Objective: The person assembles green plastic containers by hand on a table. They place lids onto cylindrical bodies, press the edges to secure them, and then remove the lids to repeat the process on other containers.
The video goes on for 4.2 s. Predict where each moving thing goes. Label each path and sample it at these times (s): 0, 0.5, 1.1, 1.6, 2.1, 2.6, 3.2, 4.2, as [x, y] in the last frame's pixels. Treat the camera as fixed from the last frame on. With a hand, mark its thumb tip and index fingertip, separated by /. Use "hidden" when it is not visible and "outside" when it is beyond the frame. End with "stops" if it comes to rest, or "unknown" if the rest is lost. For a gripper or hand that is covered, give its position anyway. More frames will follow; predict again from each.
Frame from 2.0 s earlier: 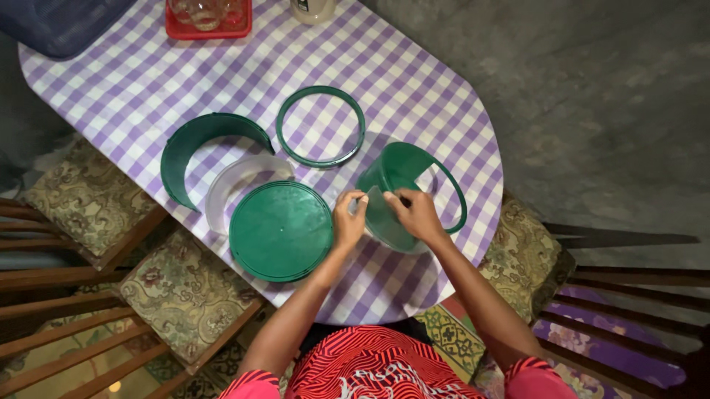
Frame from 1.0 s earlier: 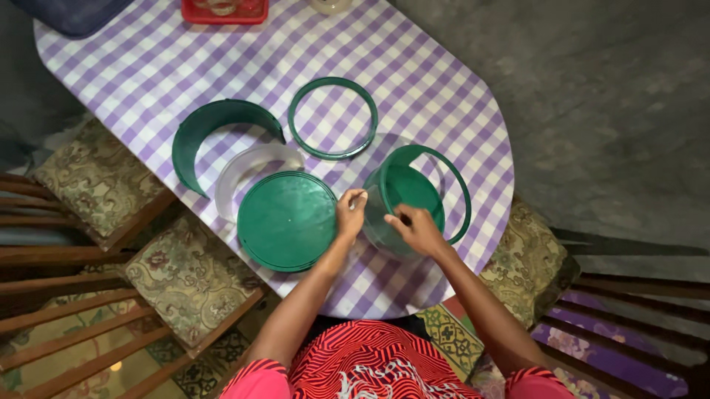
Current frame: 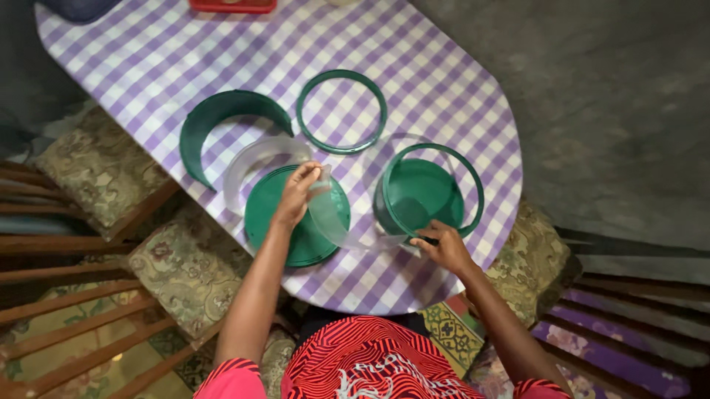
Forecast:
clear curved plastic panel: [336, 229] [282, 248] [286, 216] [313, 173] [292, 155] [283, 158] [278, 154] [277, 159]
clear curved plastic panel: [252, 156] [252, 156] [252, 156] [258, 159] [262, 166] [257, 161] [265, 154] [271, 158]
left hand: [316, 171]/[319, 169] [299, 198]/[302, 198] [244, 191]/[229, 176] [246, 206]/[239, 186] [244, 203]/[238, 191] [254, 217]/[246, 206] [244, 207]/[238, 198] [249, 223]/[230, 205]
right hand: [413, 243]/[417, 232] [364, 217]/[365, 190] [332, 192]/[330, 187] [365, 163]/[367, 162] [354, 159]/[358, 159] [338, 161]/[345, 159] [327, 152]/[334, 152] [328, 158]/[323, 137]

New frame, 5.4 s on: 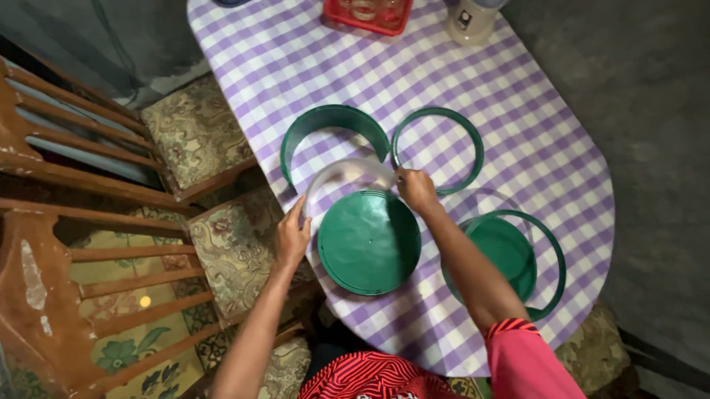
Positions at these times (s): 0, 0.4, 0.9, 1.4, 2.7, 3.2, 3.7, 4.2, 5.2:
green round container body: [496, 260] [496, 260] [496, 260] [503, 277] [506, 273] [507, 272] [508, 273] [508, 277] [515, 270]
green plastic rim ring: [511, 266] [511, 266] [511, 266] [520, 283] [517, 279] [519, 277] [519, 277] [518, 284] [530, 276]
left hand: [312, 217]/[303, 194] [343, 222]/[338, 202] [450, 283]/[452, 259] [460, 284]/[459, 252] [456, 285]/[459, 244] [463, 268]/[461, 241] [458, 269]/[457, 241] [465, 283]/[457, 250] [479, 308]/[470, 253]
right hand: [402, 182]/[398, 175] [420, 207]/[432, 191] [497, 285]/[502, 277] [466, 284]/[470, 284] [466, 291]/[473, 278] [464, 273]/[475, 261] [467, 270]/[470, 267] [461, 273]/[474, 269] [477, 291]/[484, 276]

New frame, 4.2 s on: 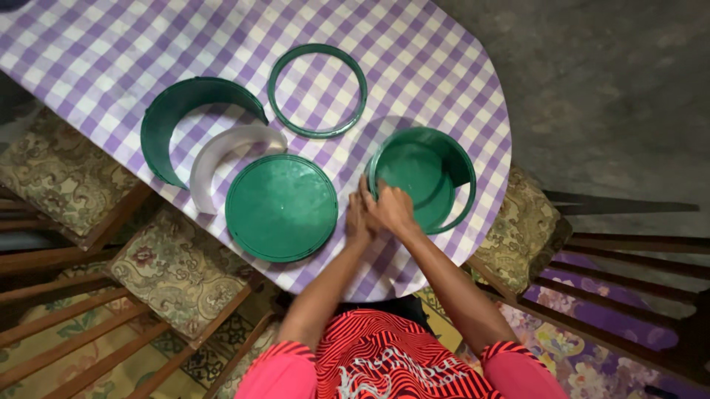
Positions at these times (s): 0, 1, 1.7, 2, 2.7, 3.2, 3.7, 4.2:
green round container body: [418, 180] [421, 170] [425, 172] [433, 176] [432, 177] [432, 174] [431, 176] [422, 180]
green plastic rim ring: [423, 181] [427, 168] [433, 171] [441, 177] [439, 177] [440, 174] [438, 176] [428, 180]
left hand: [378, 202]/[360, 175] [398, 218]/[369, 172] [400, 207]/[373, 172] [406, 216]/[377, 177] [402, 219]/[379, 179] [402, 211]/[377, 175] [400, 213]/[380, 176] [368, 176]/[369, 164]
right hand: [366, 194]/[379, 185] [385, 204]/[386, 187] [388, 203]/[393, 197] [391, 206]/[398, 195] [390, 205]/[397, 199] [389, 202]/[398, 204] [386, 196]/[395, 201] [378, 198]/[383, 192]

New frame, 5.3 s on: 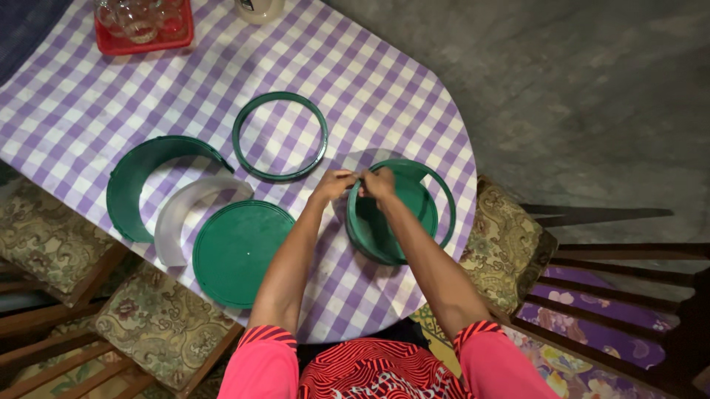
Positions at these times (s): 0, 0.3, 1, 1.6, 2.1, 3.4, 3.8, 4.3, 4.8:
green round container body: [394, 213] [395, 212] [395, 211] [384, 214] [384, 214] [380, 215] [383, 217] [385, 221] [384, 225]
green plastic rim ring: [402, 212] [407, 209] [402, 209] [390, 214] [388, 216] [384, 216] [387, 218] [387, 221] [384, 210]
left hand: [357, 176]/[359, 176] [360, 177]/[363, 170] [349, 183]/[353, 176] [344, 178]/[354, 169] [369, 174]/[362, 161] [370, 162]/[374, 159] [362, 173]/[362, 172] [361, 182]/[362, 180] [361, 181]/[359, 180]
right hand: [362, 172]/[361, 179] [369, 166]/[366, 178] [371, 166]/[373, 182] [411, 174]/[408, 164] [407, 175]/[405, 166] [389, 169]/[391, 163] [389, 172]/[389, 166] [388, 175]/[389, 168] [380, 153]/[394, 158]

